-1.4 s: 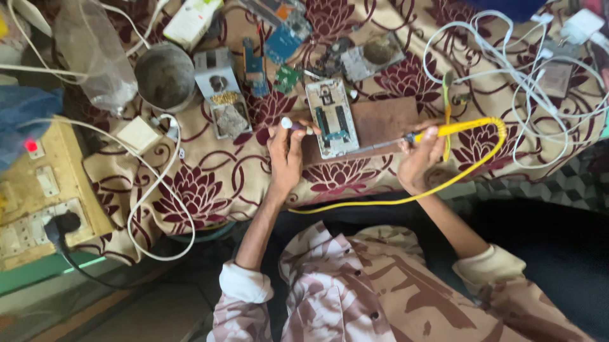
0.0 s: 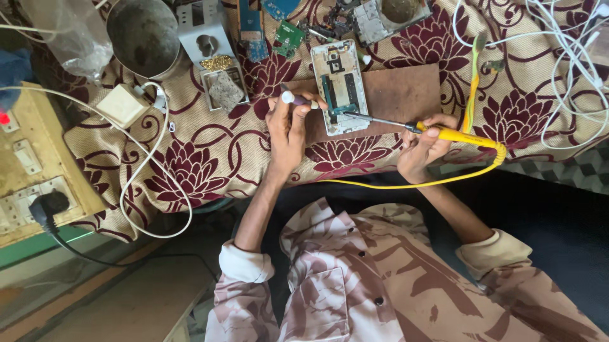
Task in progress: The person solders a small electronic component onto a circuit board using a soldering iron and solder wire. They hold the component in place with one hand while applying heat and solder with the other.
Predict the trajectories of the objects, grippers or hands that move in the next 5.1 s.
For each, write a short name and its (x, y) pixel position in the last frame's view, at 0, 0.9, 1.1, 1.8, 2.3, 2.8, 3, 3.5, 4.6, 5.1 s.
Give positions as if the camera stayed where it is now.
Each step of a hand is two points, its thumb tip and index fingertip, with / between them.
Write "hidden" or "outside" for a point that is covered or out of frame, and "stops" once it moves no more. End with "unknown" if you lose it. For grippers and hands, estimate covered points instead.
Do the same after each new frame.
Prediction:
right hand: (435, 131)/(428, 123) (431, 128)/(427, 118) stops

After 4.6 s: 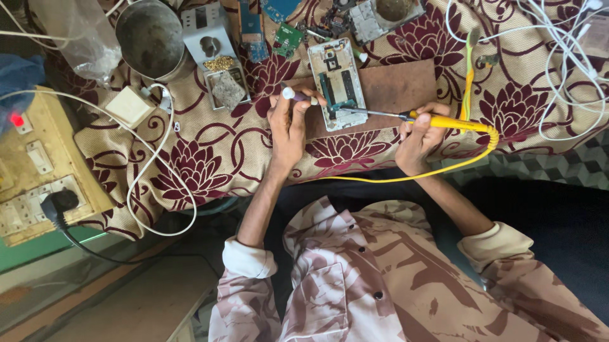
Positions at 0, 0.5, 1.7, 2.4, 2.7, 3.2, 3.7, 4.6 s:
yellow soldering iron: (423, 118) (424, 120) (422, 121) (421, 119) (421, 121) (433, 105) (435, 90) (424, 95)
right hand: (425, 115)/(421, 113) (427, 118)/(420, 114) (425, 120)/(423, 115) (425, 116)/(422, 114) (422, 117)/(422, 114) (445, 99)/(441, 96) (451, 76)/(439, 83) (435, 85)/(427, 86)

